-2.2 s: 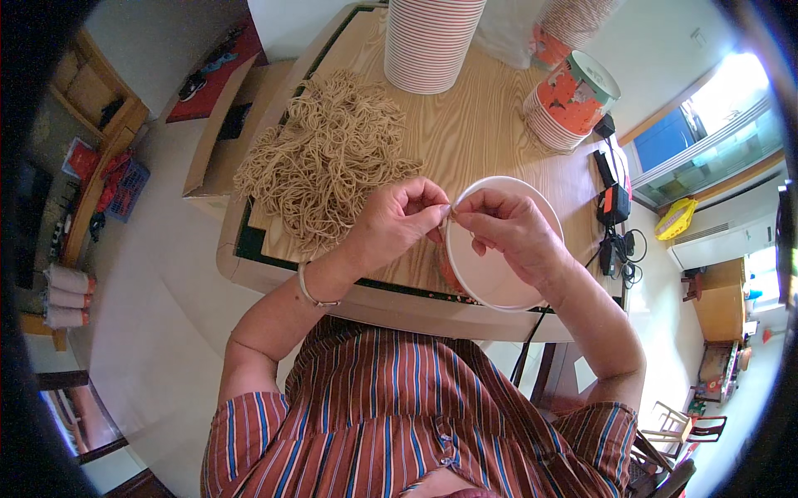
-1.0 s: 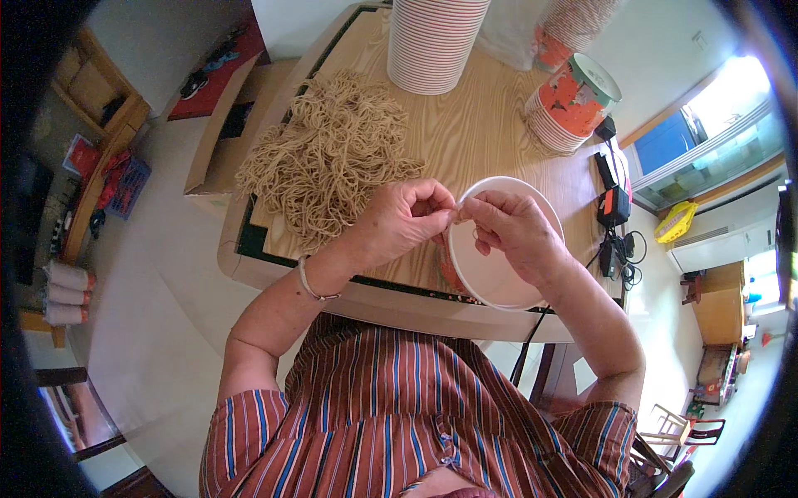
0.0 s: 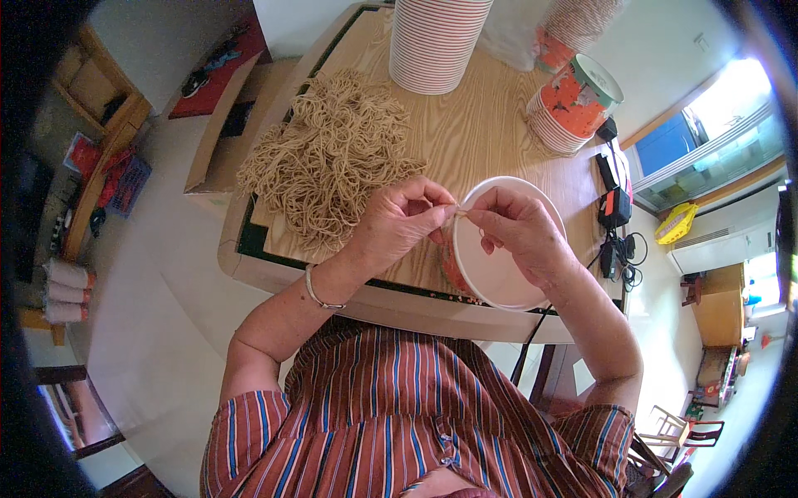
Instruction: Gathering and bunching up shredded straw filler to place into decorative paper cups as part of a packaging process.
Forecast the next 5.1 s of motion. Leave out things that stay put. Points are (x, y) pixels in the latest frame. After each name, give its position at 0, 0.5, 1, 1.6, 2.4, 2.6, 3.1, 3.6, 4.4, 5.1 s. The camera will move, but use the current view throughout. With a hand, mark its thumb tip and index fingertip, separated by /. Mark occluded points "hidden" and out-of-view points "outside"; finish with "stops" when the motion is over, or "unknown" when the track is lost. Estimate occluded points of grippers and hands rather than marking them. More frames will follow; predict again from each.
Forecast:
right hand: (472, 215)/(469, 219) (473, 203)/(469, 213) (463, 198)/(464, 198) (452, 204)/(467, 202) (453, 202)/(471, 204) (456, 199)/(470, 201) (455, 196)/(469, 199) (465, 191)/(469, 198) (457, 204)/(465, 203) (466, 201)/(467, 197)

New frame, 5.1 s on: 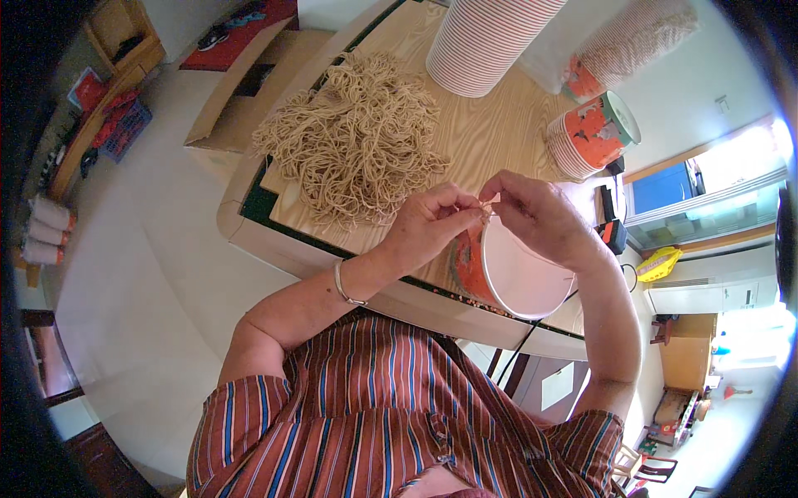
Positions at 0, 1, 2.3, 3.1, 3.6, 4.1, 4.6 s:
left hand: (477, 215)/(479, 213) (479, 215)/(479, 215) (478, 219)/(477, 213) (476, 226)/(478, 219) (474, 233)/(477, 226) (481, 229)/(478, 220) (482, 228)/(473, 225)
right hand: (495, 205)/(495, 202) (494, 211)/(499, 211) (485, 205)/(494, 208) (492, 205)/(504, 207) (490, 209)/(503, 210) (491, 208)/(500, 208) (491, 214)/(502, 217)

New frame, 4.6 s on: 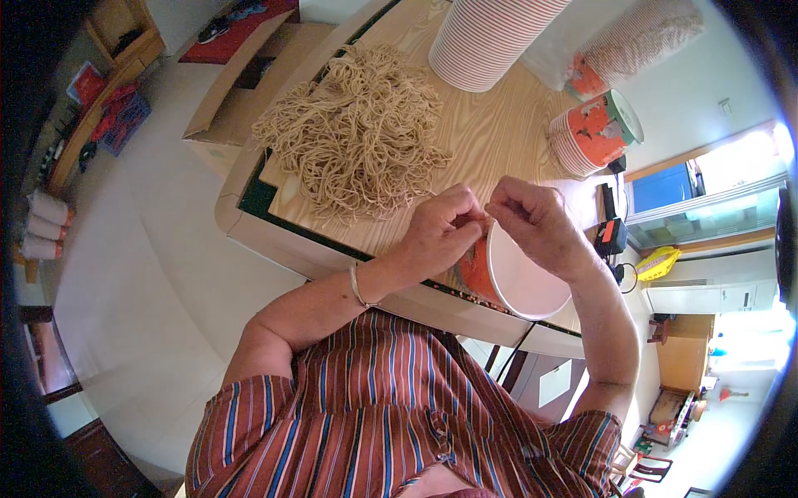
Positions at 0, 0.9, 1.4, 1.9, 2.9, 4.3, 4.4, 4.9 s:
orange paper bucket with white interior: (515, 261) (513, 266) (514, 266) (522, 256) (524, 259) (535, 258) (535, 251) (541, 250)
tan twine handle: (489, 219) (495, 217) (495, 218) (499, 212) (504, 221) (509, 216) (513, 218) (555, 211)
left hand: (485, 225)/(476, 222) (487, 225)/(482, 218) (482, 225)/(480, 218) (480, 221)/(483, 205) (497, 229)/(490, 226) (498, 231)/(498, 221) (494, 229)/(494, 221) (501, 223)/(497, 215)
right hand: (495, 211)/(505, 214) (498, 203)/(507, 208) (499, 205)/(508, 209) (511, 185)/(510, 194) (513, 201)/(509, 177) (522, 204)/(520, 194) (533, 212)/(533, 200) (605, 210)/(605, 216)

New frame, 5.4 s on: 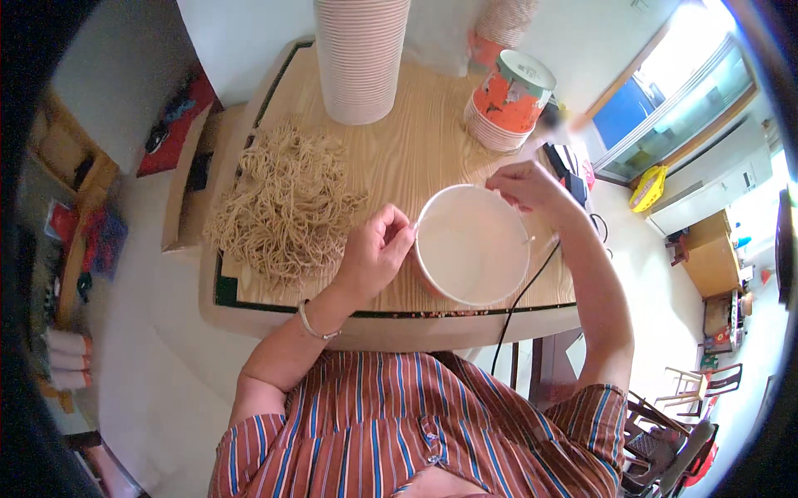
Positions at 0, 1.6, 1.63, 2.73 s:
orange paper bucket with white interior: (471, 245) (468, 268) (469, 268) (583, 25)
left hand: (413, 230)/(408, 235) (419, 236)/(410, 248) (421, 237)/(411, 248) (542, 17)/(539, 8)
right hand: (490, 183)/(491, 195) (520, 264)/(524, 265) (521, 265)/(525, 265) (603, 77)/(599, 69)

